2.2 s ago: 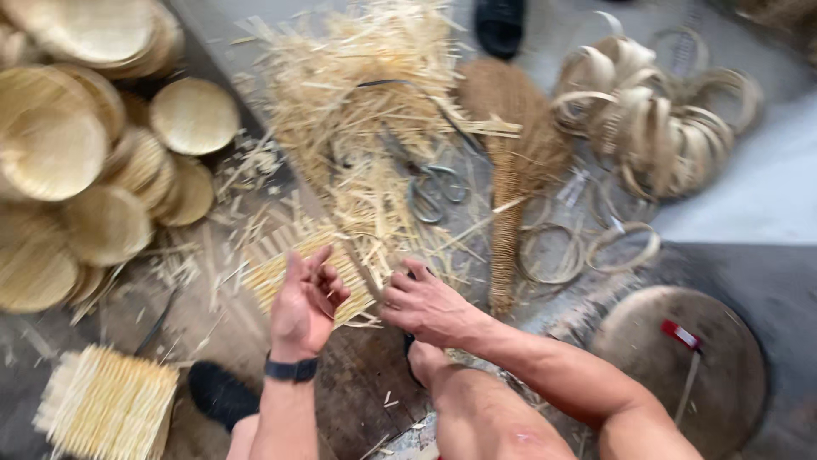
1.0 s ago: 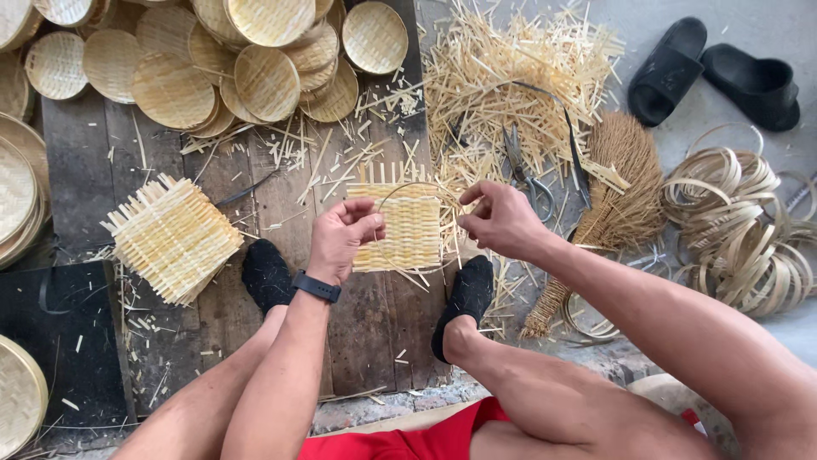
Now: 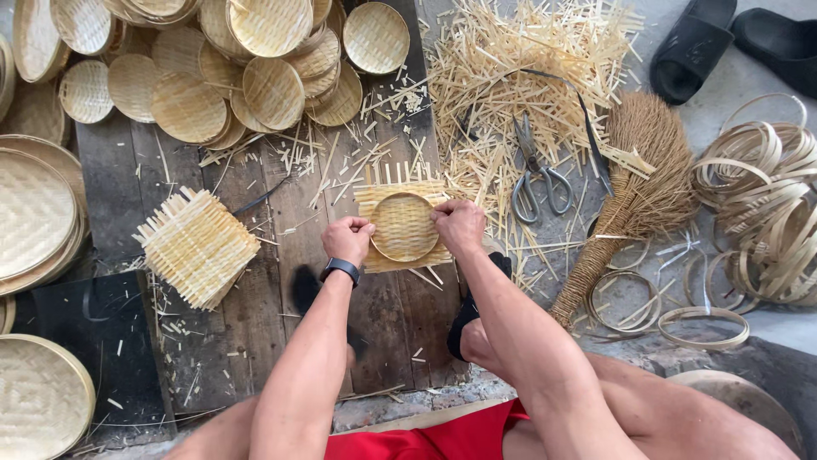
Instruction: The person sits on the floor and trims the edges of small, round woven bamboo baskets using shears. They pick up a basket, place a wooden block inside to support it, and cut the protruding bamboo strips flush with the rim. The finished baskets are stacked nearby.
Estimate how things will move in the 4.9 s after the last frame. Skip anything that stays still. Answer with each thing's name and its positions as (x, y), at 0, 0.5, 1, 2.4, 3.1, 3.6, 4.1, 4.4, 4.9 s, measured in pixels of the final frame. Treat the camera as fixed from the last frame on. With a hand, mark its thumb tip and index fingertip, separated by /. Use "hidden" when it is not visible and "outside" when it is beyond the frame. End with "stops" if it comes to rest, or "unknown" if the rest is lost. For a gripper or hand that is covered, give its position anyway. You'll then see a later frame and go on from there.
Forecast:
woven bamboo mat / small basket: (403, 226) (403, 226) (403, 226) (410, 225) (401, 233) (405, 236) (401, 250) (401, 234) (394, 220)
round wooden mold block: hidden hidden hidden hidden hidden hidden (397, 257) (400, 245) (393, 235)
metal shears: (535, 172) (535, 172) (535, 172) (535, 172) (535, 172) (535, 172) (535, 172) (534, 213) (537, 172)
heap of bamboo offcuts: (532, 74) (532, 74) (532, 74) (532, 74) (532, 74) (532, 74) (532, 74) (532, 74) (524, 93)
left hand: (370, 226)/(364, 223) (370, 230)/(364, 222) (371, 223)/(366, 222) (409, 190)/(405, 193) (371, 222)/(370, 227) (403, 224)/(392, 201) (380, 288)/(384, 270) (424, 249)/(402, 228) (420, 248)/(372, 220)
right hand: (433, 214)/(437, 209) (432, 218)/(434, 213) (433, 218)/(437, 210) (428, 198)/(432, 207) (371, 201)/(391, 202) (525, 159)/(528, 160) (530, 234)/(551, 214) (534, 250)/(540, 239) (531, 185)/(539, 191)

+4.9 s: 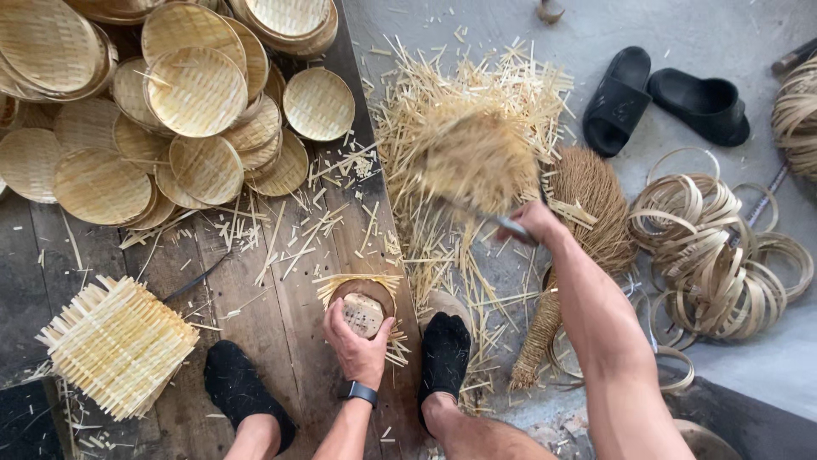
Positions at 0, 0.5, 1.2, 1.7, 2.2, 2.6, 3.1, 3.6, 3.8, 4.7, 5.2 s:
woven bamboo mat / small basket: (360, 300) (369, 278) (377, 284) (384, 287) (386, 287) (385, 288) (384, 288) (375, 285) (377, 286) (382, 287) (385, 288)
round wooden mold block: (361, 310) (369, 291) (375, 291) (382, 292) (384, 291) (383, 290) (384, 291) (375, 290) (378, 291) (385, 296) (386, 296)
metal shears: (500, 222) (479, 277) (446, 278) (444, 275) (447, 274) (448, 288) (445, 275) stops
heap of bamboo offcuts: (479, 147) (517, 119) stops
left hand: (391, 319)/(337, 299) (392, 309)/(362, 276) (386, 307)/(354, 275) (390, 310)/(365, 272) (389, 310)/(366, 271) (391, 308)/(367, 269) (386, 309)/(373, 269) (404, 312)/(370, 278) (402, 297)/(356, 281) (394, 316)/(375, 276) (405, 312)/(385, 275)
right hand: (496, 234)/(505, 238) (468, 295)/(492, 289) (463, 285)/(471, 273) (463, 280)/(472, 268) (465, 282)/(475, 271) (454, 298)/(472, 293) (471, 277)/(477, 272) (469, 278)/(474, 270) (453, 284)/(470, 268) stops

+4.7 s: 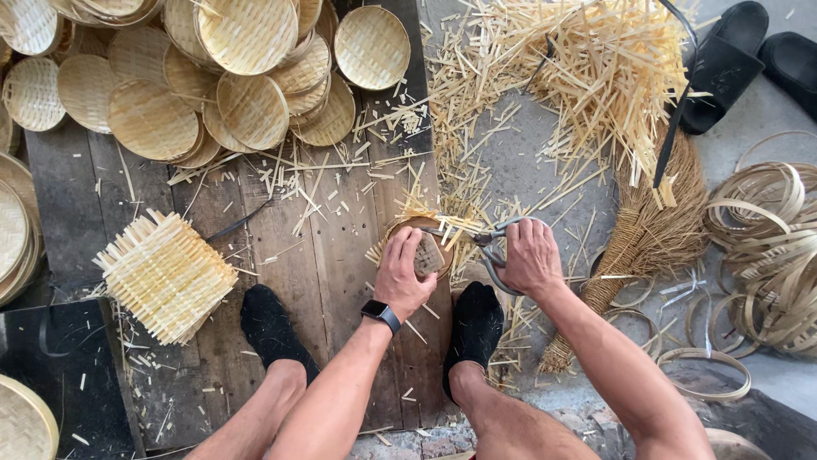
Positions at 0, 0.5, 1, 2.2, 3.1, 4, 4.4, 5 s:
woven bamboo mat / small basket: (423, 243) (427, 243) (426, 241) (414, 248) (425, 255) (437, 254) (434, 251) (415, 258)
round wooden mold block: (424, 252) (426, 252) (425, 252) (413, 250) (423, 254) (430, 270) (430, 265) (410, 258)
metal shears: (484, 239) (487, 237) (473, 236) (480, 236) (483, 236) (534, 201) stops
left hand: (430, 273)/(417, 230) (442, 271)/(427, 230) (432, 272)/(419, 229) (435, 271)/(428, 242) (428, 283)/(441, 265) (421, 229)/(418, 231) (420, 224)/(415, 223) (389, 271)/(400, 265)
right hand: (493, 256)/(516, 235) (498, 252)/(517, 237) (489, 250)/(509, 232) (509, 246)/(515, 238) (507, 246)/(515, 233) (453, 249)/(451, 242) (451, 241)/(451, 237) (439, 262)/(444, 266)

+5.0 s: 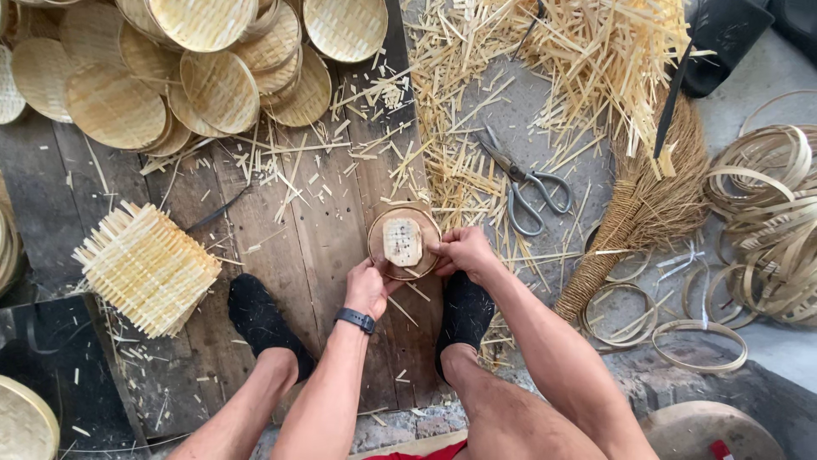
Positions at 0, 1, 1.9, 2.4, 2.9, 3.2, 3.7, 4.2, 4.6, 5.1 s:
woven bamboo mat / small basket: (403, 240) (425, 236) (413, 240) outside stops
round wooden mold block: (402, 241) (435, 245) (429, 247) (400, 234) (401, 225) (401, 225) (401, 225) hidden hidden hidden
woven bamboo mat / small basket: (147, 270) (147, 270) (147, 270) (147, 270) (147, 270) (174, 263) (179, 252) (353, 222) (389, 228) (398, 219)
left hand: (382, 256)/(394, 249) (418, 227)/(423, 206) (400, 226)/(418, 242) (336, 240)/(322, 215) (216, 267)/(219, 269) (236, 248)/(211, 245) (219, 269)/(202, 251) (344, 271)/(360, 248) (364, 238)/(340, 219) (363, 231)/(354, 217)
right hand: (431, 244)/(437, 248) (432, 249)/(440, 234) (445, 243)/(430, 222) (436, 236)/(430, 232) (453, 244)/(448, 244) (450, 244)/(447, 243) (446, 243)/(442, 241) (453, 212)/(439, 216) (427, 227)/(430, 218) (435, 223)/(441, 213)

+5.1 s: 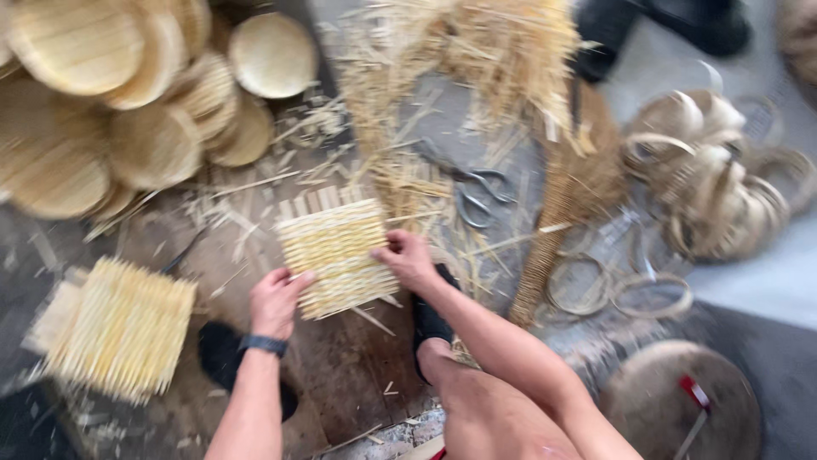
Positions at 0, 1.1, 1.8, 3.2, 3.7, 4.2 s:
woven bamboo mat / small basket: (337, 254) (355, 248) stops
thin bamboo rim hoop: hidden (632, 227) (449, 353) (341, 236) (359, 256) (359, 251)
left hand: (310, 276)/(299, 265) (292, 253)/(275, 242) (370, 248)/(394, 303) (310, 238)/(306, 262) (321, 258)/(318, 254) (327, 260)/(320, 260)
right hand: (375, 250)/(380, 240) (600, 243)/(599, 235) (401, 311)/(394, 297) (361, 219)/(390, 236) (385, 235)/(388, 227) (387, 236)/(390, 226)

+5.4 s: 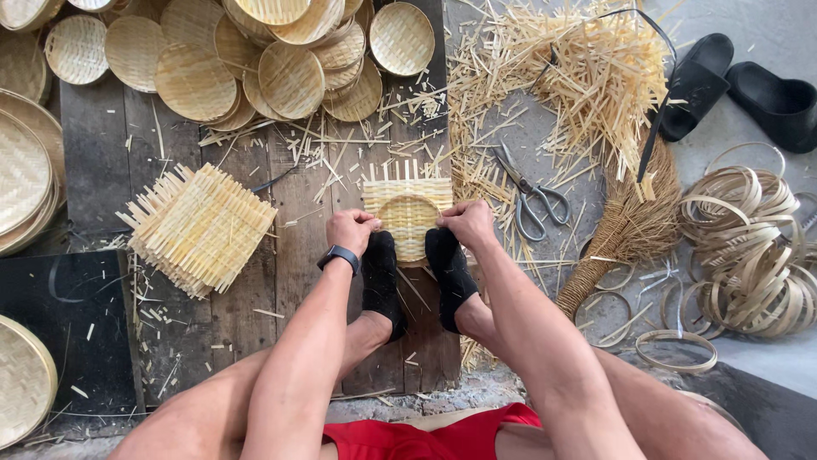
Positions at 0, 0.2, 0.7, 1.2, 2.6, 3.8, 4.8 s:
round wooden mold block: hidden hidden hidden hidden (418, 190) (402, 209) (416, 208)
metal shears: (526, 190) (526, 190) (526, 190) (526, 190) (526, 190) (483, 240) (471, 217)
woven bamboo mat / small basket: (408, 217) (414, 216) (417, 212) (418, 213) (419, 201) (406, 195) (425, 196)
left hand: (377, 222)/(372, 218) (397, 201)/(396, 191) (412, 185)/(408, 185) (411, 182)/(406, 185) (423, 223)/(427, 214) (421, 221)/(383, 197) (422, 225)/(408, 188)
right hand: (440, 220)/(446, 214) (429, 232)/(432, 241) (417, 243)/(414, 259) (433, 192)/(442, 206) (587, 215)/(592, 212) (477, 255)/(503, 241) (493, 228)/(503, 217)

